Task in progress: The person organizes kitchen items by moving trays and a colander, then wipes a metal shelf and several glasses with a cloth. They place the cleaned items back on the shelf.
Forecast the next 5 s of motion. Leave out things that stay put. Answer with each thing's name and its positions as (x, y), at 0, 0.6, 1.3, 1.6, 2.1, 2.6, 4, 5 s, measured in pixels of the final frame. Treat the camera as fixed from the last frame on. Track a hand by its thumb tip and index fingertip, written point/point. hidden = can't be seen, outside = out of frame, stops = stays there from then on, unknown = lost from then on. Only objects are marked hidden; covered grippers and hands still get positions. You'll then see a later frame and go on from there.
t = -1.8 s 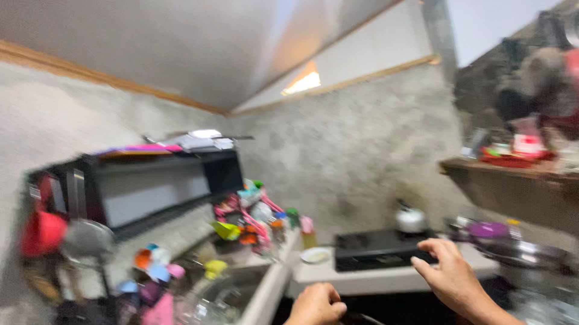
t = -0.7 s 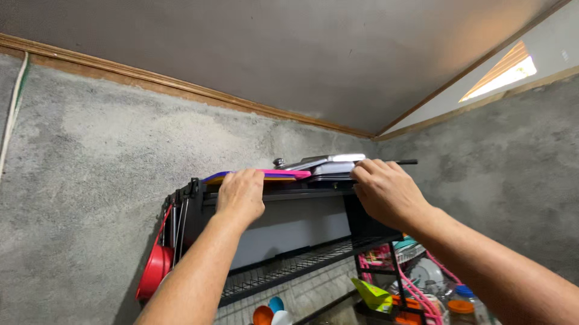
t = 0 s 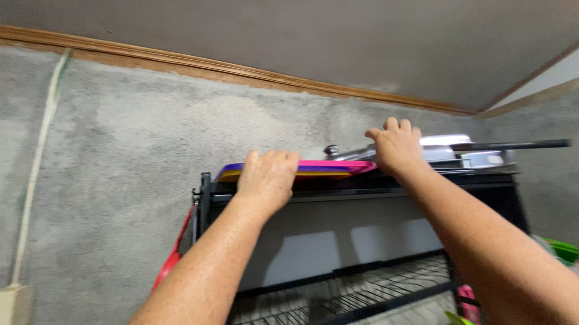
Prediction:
steel lid with knob: (355, 154) (340, 156) (290, 140) (329, 157) stops
small steel tray: (441, 141) (441, 141) (441, 141) (441, 141) (441, 141) (441, 141) (412, 138) outside
left hand: (282, 178)/(289, 167) (284, 182)/(291, 169) (284, 181)/(276, 134) (294, 180)/(284, 146) (403, 177)/(405, 161) (391, 171)/(397, 153) (389, 178)/(401, 156) outside/(555, 177)
right hand: (384, 152)/(370, 136) (365, 149)/(355, 148) (300, 158)/(303, 140) (332, 132)/(330, 132) (464, 164)/(452, 155) (469, 175)/(460, 162) (428, 133)/(430, 131) outside

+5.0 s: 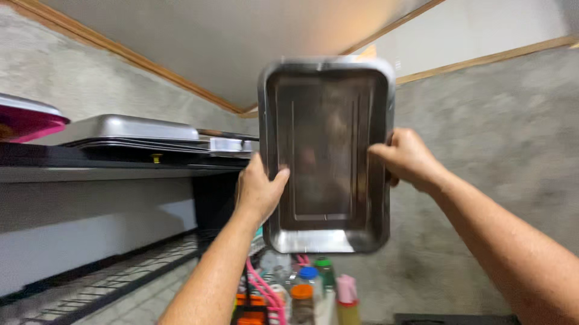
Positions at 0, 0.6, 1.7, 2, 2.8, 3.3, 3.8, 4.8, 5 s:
small steel tray: (326, 155) outside hidden hidden hidden hidden hidden hidden hidden
left hand: (285, 170)/(270, 159) outside unknown
right hand: (373, 149)/(378, 156) outside unknown

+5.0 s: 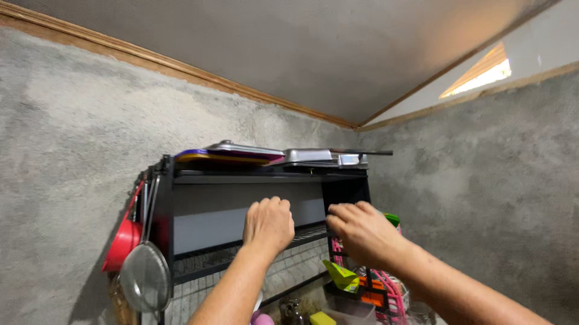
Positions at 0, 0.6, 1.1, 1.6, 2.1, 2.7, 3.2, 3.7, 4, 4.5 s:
stack of large steel trays: (308, 158) (308, 158) (308, 158) (299, 153) (296, 145) (298, 137) (320, 116) (373, 127) (480, 162) outside
left hand: (289, 214)/(284, 215) (286, 190)/(289, 187) (280, 185)/(281, 178) (287, 186)/(283, 180) (285, 188)/(281, 181) (288, 191)/(283, 179) (296, 197)/(278, 174) (342, 173)/(306, 175) (387, 205)/(376, 198) outside
right hand: (345, 240)/(330, 222) (348, 178)/(338, 165) (326, 169)/(316, 150) (317, 149)/(315, 146) (320, 139)/(321, 133) (337, 133)/(337, 126) (381, 119)/(381, 109) (483, 100)/(487, 98) outside outside

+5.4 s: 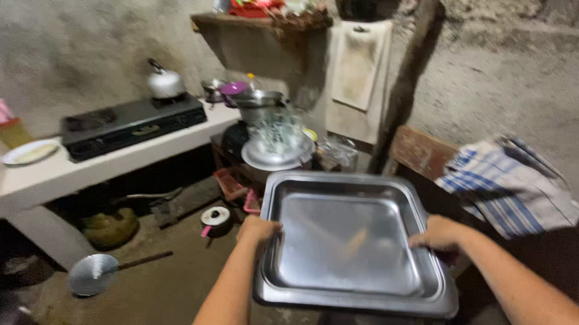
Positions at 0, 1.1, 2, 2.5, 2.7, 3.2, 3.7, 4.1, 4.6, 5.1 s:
stack of large steel trays: (348, 244) (373, 303) hidden hidden hidden hidden hidden hidden hidden hidden
dark pot with glass lid: hidden hidden outside outside outside outside outside (3, 305) (27, 290) (172, 235)
left hand: (279, 226)/(270, 232) (323, 285)/(313, 285) (207, 249)/(194, 243) outside outside outside outside outside outside (138, 266)/(138, 261)
right hand: (411, 244)/(420, 241) (424, 322)/outside (338, 242)/(345, 233) (188, 198)/(194, 191) (133, 197)/(139, 191) (36, 265)/(43, 259) (50, 287)/(61, 277) (45, 288)/(55, 279) (91, 248)/(98, 247) (198, 201)/(207, 212)

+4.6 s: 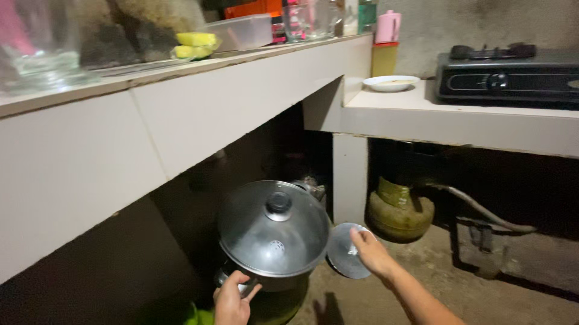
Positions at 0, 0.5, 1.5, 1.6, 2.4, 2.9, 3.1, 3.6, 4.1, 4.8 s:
perforated skimmer with long handle: (348, 252) (348, 252) (348, 252) (348, 252) (348, 252) (348, 252) (348, 252) (348, 252) (359, 230) (324, 74)
dark pot with glass lid: (274, 231) (493, 316) outside outside outside hidden hidden hidden hidden hidden
left hand: (244, 275)/(243, 274) (393, 313)/(393, 301) outside outside outside/(407, 303) (356, 235)/(350, 228) (360, 228)/(354, 222) (364, 231)/(360, 229) (357, 235)/(354, 236) (369, 151)/(350, 164)
right hand: (353, 230)/(355, 234) (578, 284)/(576, 320) outside outside outside (429, 259)/(439, 247) (417, 262)/(425, 256) (419, 284)/(428, 281) (426, 288)/(436, 289) (336, 153)/(350, 156)

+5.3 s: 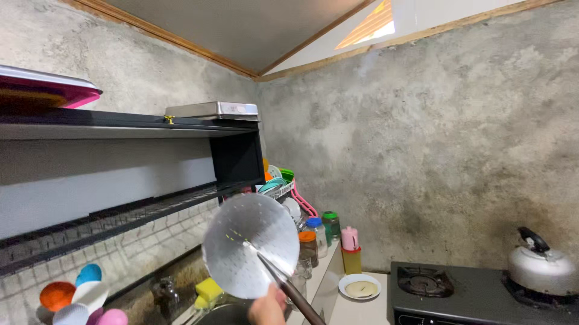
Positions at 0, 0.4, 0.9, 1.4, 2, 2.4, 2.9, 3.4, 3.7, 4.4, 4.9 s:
perforated skimmer with long handle: (253, 247) (249, 178) (309, 198) (287, 201) (273, 208) (268, 212) (274, 216) (274, 216) (274, 216) hidden hidden
left hand: (272, 278)/(279, 287) (274, 221)/(281, 221) (316, 232)/(320, 245) (301, 233)/(300, 244) (281, 231)/(283, 239) (278, 231)/(277, 234) (274, 228)/(275, 234) (307, 262)/(308, 273) (310, 305)/(310, 313) outside outside
right hand: (269, 286)/(278, 289) (334, 285)/(333, 296) (316, 255)/(327, 248) (296, 236)/(304, 234) (276, 238)/(284, 235) (268, 239)/(271, 235) (282, 226)/(287, 225) (320, 267)/(324, 272) (341, 320)/outside outside outside

